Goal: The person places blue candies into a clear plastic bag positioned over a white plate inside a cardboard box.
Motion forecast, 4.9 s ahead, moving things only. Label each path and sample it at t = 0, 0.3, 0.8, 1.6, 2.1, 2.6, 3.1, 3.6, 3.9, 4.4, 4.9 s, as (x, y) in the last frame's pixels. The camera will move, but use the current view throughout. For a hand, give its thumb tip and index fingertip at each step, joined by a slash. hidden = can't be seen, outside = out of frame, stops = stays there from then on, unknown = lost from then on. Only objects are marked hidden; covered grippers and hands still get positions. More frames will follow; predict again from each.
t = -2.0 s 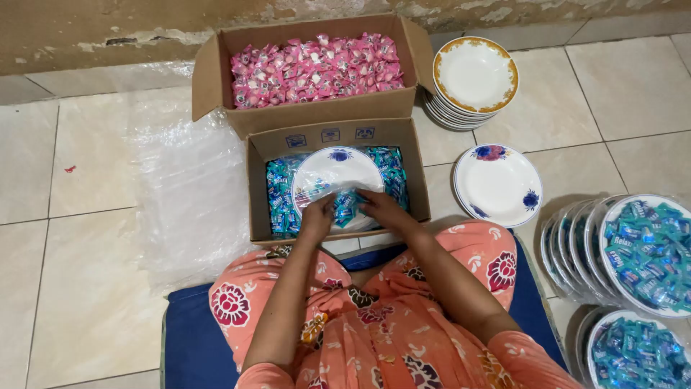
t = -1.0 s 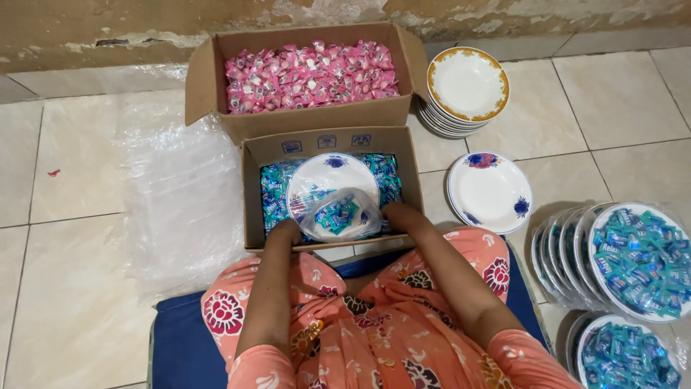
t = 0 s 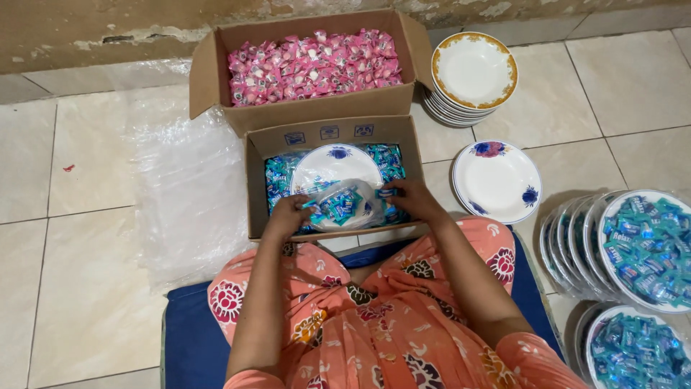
left hand: (314, 208)/(310, 202) (333, 200)/(333, 197) (288, 204)/(282, 204) (309, 233)/(296, 224) (291, 223)/(289, 224) (285, 220)/(289, 219) (323, 224)/(325, 212) (287, 194)/(279, 180) (293, 228)/(290, 209) (285, 213)/(286, 218) (287, 217)/(281, 199)
right hand: (386, 201)/(381, 189) (356, 207)/(352, 195) (387, 198)/(382, 183) (384, 221)/(391, 215) (392, 209)/(390, 206) (377, 204)/(374, 200) (361, 205)/(359, 200) (387, 180)/(385, 167) (388, 224)/(378, 203) (386, 207)/(385, 203) (384, 184)/(395, 184)

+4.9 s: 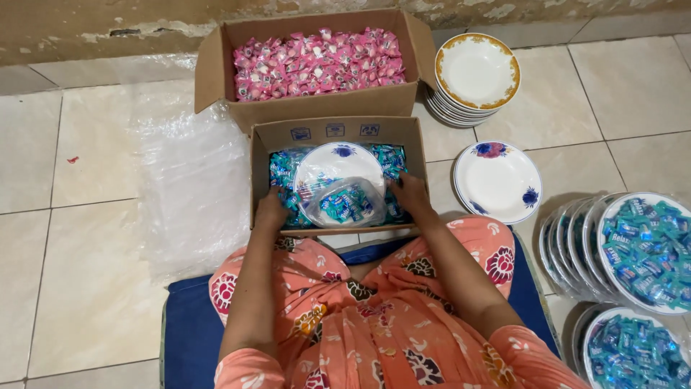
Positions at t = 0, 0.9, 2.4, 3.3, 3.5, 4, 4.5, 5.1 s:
left hand: (289, 212)/(284, 194) (341, 223)/(336, 202) (290, 206)/(291, 212) (282, 196)/(284, 189) (304, 196)/(304, 188) (334, 206)/(339, 195) (307, 222)/(293, 199) (288, 209)/(287, 213)
right hand: (386, 181)/(398, 182) (360, 211)/(367, 205) (395, 188)/(397, 186) (394, 181)/(399, 168) (381, 193)/(387, 183) (368, 204)/(363, 191) (388, 217)/(387, 210) (399, 189)/(389, 182)

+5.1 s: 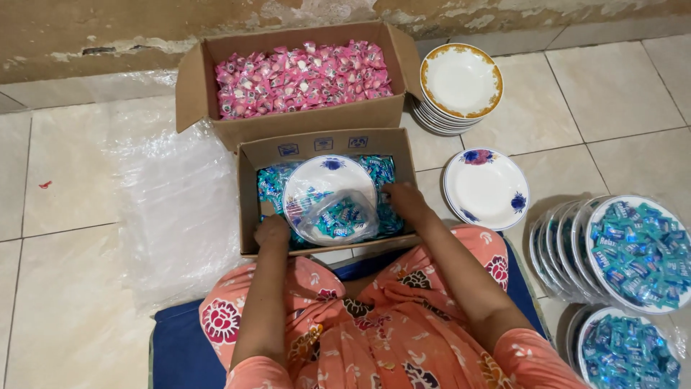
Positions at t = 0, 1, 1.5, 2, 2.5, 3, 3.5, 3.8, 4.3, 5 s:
bunch of blue candies: (340, 218) (340, 218) (349, 217) (339, 218) (339, 218) (339, 218) (339, 218) (339, 218) (340, 212) (337, 194)
left hand: (277, 224)/(277, 228) (296, 199)/(288, 201) (343, 220)/(336, 209) (287, 221)/(269, 205) (284, 229)/(283, 227) (273, 223)/(277, 227) (279, 234)/(284, 227) (283, 214)/(286, 208) (323, 216)/(329, 214) (320, 219)/(327, 207)
right hand: (389, 200)/(380, 193) (400, 192)/(402, 184) (367, 215)/(365, 203) (382, 209)/(383, 193) (387, 229)/(385, 225) (392, 208)/(392, 208) (387, 203)/(387, 197) (380, 202)/(375, 195) (345, 231)/(346, 235) (336, 233)/(338, 236)

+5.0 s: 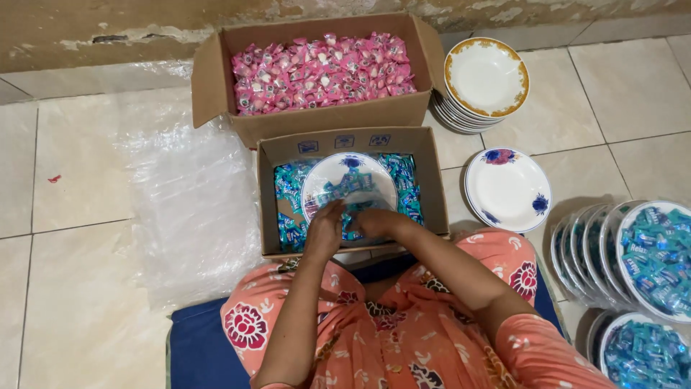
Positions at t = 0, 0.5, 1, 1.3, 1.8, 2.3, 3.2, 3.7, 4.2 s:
bunch of blue candies: (354, 192) (349, 185) stops
left hand: (339, 218)/(346, 206) (338, 220)/(345, 206) (338, 220)/(347, 206) (339, 222)/(347, 209) (337, 219)/(344, 206) (297, 226)/(290, 205) (296, 239)/(298, 226) (301, 233)/(313, 228) (351, 232)/(361, 218)
right hand: (354, 232)/(355, 236) (344, 223)/(340, 211) (342, 237)/(345, 240) (337, 236)/(340, 228) (347, 224)/(338, 206) (402, 185)/(400, 176) (405, 213)/(403, 215) (415, 199)/(413, 191) (403, 221)/(405, 212)

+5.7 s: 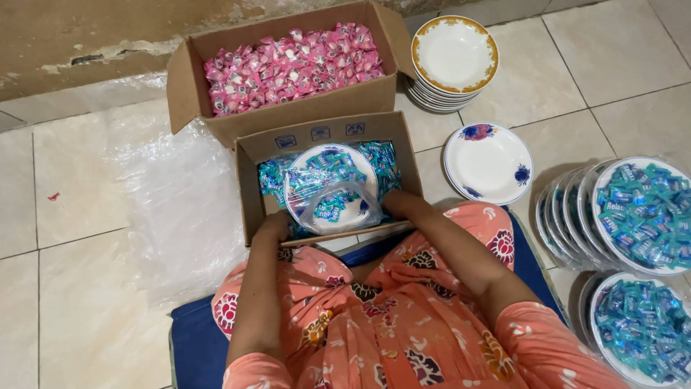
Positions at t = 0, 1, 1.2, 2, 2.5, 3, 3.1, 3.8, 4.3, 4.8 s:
left hand: (290, 234)/(291, 225) (284, 225)/(291, 217) (283, 227)/(290, 215) (294, 215)/(293, 206) (339, 214)/(340, 198) (288, 215)/(282, 204) (300, 234)/(299, 223) (289, 233)/(288, 222) (278, 213)/(283, 207) (321, 218)/(325, 210)
right hand: (390, 211)/(389, 211) (392, 209)/(392, 209) (392, 213)/(394, 212) (362, 206)/(352, 200) (367, 175)/(358, 170) (380, 206)/(380, 200) (390, 217)/(388, 211) (392, 201)/(389, 197) (391, 182)/(386, 175) (388, 184)/(383, 170)

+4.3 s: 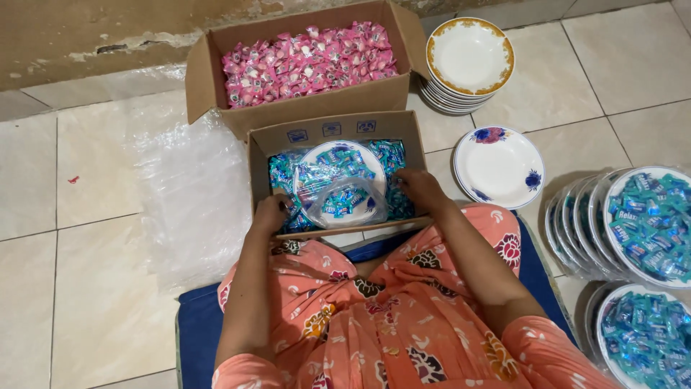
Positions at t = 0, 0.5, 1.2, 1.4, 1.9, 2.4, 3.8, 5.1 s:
left hand: (287, 209)/(292, 204) (329, 215)/(333, 207) (331, 206)/(335, 187) (298, 189)/(306, 187) (295, 235)/(299, 218) (296, 233)/(297, 221) (338, 213)/(343, 199) (349, 222)/(342, 208)
right hand: (399, 183)/(395, 176) (396, 185)/(392, 171) (348, 202)/(343, 185) (360, 185)/(353, 175) (392, 223)/(394, 212) (399, 205)/(391, 200) (352, 209)/(341, 201) (354, 209)/(348, 205)

